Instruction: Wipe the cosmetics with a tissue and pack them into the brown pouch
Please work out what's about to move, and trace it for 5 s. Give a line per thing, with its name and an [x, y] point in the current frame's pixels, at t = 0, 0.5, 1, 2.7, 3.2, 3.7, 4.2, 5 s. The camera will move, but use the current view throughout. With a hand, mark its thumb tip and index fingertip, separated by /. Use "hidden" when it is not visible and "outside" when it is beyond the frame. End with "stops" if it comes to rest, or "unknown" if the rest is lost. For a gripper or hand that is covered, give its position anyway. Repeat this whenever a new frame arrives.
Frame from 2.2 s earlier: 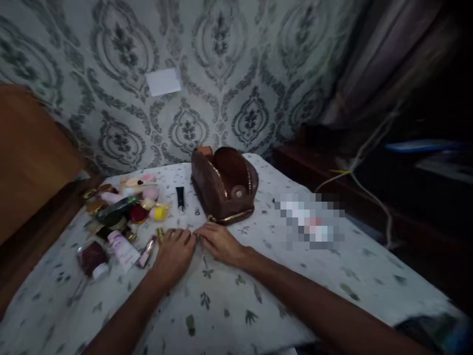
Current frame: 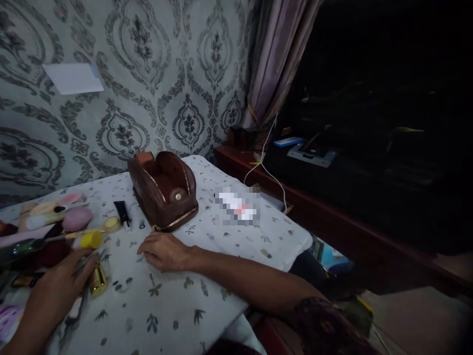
dark green bottle: [18, 250] [18, 250] [18, 250] [18, 250] [18, 250] [18, 250] [18, 250] outside
pale pink tube with black cap: [30, 236] [30, 236] [30, 236] [30, 236] [30, 236] [30, 236] [30, 236] [17, 245]
right hand: [145, 255]/[138, 254] [145, 255]/[137, 255] [145, 255]/[137, 255] [147, 254]/[138, 253] [147, 253]/[139, 253] [147, 252]/[139, 253] [138, 254]/[133, 262] [120, 220]/[113, 218]

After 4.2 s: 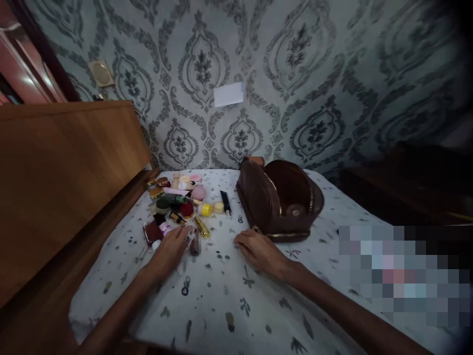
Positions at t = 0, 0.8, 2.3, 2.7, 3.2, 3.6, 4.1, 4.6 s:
white tissue: [190, 235] hidden [132, 233] [132, 241] [143, 198] hidden hidden hidden
small black tube: [225, 202] [222, 198] [211, 200] [211, 201] [210, 200] stops
dark green bottle: [169, 200] [158, 202] [168, 209] stops
left hand: [186, 241]/[193, 229] [169, 211]/[174, 211] [144, 214]/[145, 213] [144, 221]/[145, 214] [149, 201]/[148, 203] [165, 219]/[175, 211] [184, 197]/[181, 194] [183, 190]/[180, 189]
right hand: [240, 245]/[233, 249] [225, 208]/[219, 204] [214, 207]/[210, 203] stops

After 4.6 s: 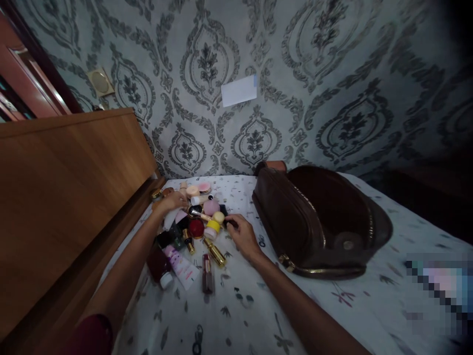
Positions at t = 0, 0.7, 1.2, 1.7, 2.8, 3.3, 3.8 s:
white tissue: hidden hidden hidden hidden [158, 205] [160, 218] [163, 246]
frosted jar with gold lid: [158, 208] [158, 208] [158, 208] hidden hidden hidden [188, 203]
left hand: [189, 203]/[186, 201] [197, 215]/[190, 213] [198, 214]/[191, 211] [171, 189]/[165, 186] [168, 188]/[161, 189] unknown

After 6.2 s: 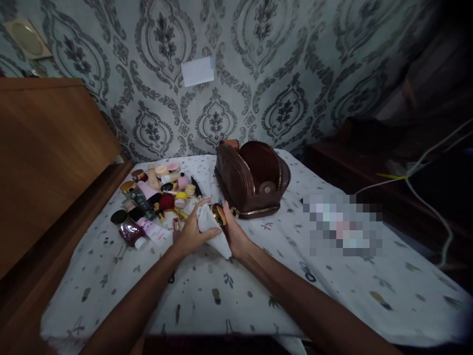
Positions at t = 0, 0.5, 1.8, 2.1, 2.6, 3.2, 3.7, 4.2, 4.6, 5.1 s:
white tissue: [214, 230] hidden [208, 232] [211, 250] [229, 252] [222, 258] [200, 242] [217, 246] [200, 246] [232, 250]
frosted jar with gold lid: [217, 216] [212, 214] [216, 224] [224, 247] [239, 256] [229, 253] [222, 253] [226, 255] [219, 252] [230, 259]
right hand: [221, 203]/[198, 208] [214, 204]/[198, 210] [217, 207]/[207, 211] [221, 250]/[217, 239] [230, 271]/[221, 248] [230, 270]/[221, 239] [224, 277]/[217, 239] [219, 273]/[217, 240] [219, 276]/[219, 228] [219, 276]/[229, 219]

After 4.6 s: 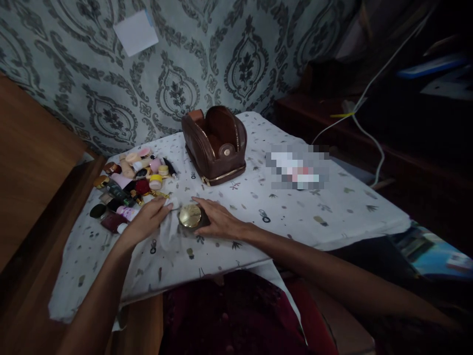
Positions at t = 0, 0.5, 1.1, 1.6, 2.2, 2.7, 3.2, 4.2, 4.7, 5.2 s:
white tissue: [171, 215] [196, 211] [194, 216] [179, 217] [170, 223] [174, 227] [177, 226] [182, 222] [188, 225] [184, 221]
frosted jar with gold lid: [191, 217] [199, 219] [202, 219] [192, 220] [188, 222] [182, 228] [187, 231] [192, 220] [191, 212] [206, 209]
left hand: [174, 205]/[170, 215] [201, 211]/[206, 210] [203, 232]/[204, 237] [184, 230]/[177, 238] [175, 225]/[174, 217] [169, 230]/[177, 222] [177, 223]/[188, 219] [180, 234]/[191, 225] [190, 240]/[196, 233] [177, 228]/[188, 227]
right hand: [194, 235]/[190, 197] [194, 235]/[197, 188] [197, 235]/[193, 190] [195, 239]/[190, 194] [186, 237]/[181, 210] [187, 238]/[184, 217] [198, 242]/[185, 218] [197, 232]/[187, 210] [195, 220]/[193, 207] [213, 202]/[210, 203]

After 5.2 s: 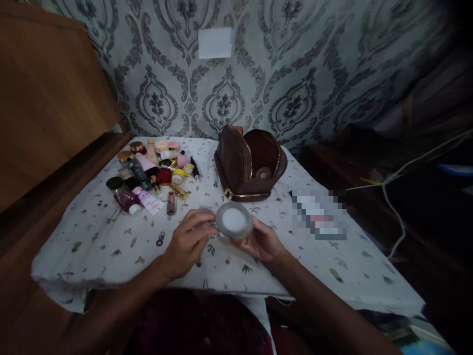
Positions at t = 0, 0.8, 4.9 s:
frosted jar with gold lid: [234, 221] [226, 227] hidden
left hand: [208, 230]/[220, 234] [209, 218]/[213, 218] [207, 211]/[213, 207]
right hand: [246, 217]/[237, 216] [232, 235]/[224, 213] [241, 158]/[242, 156]

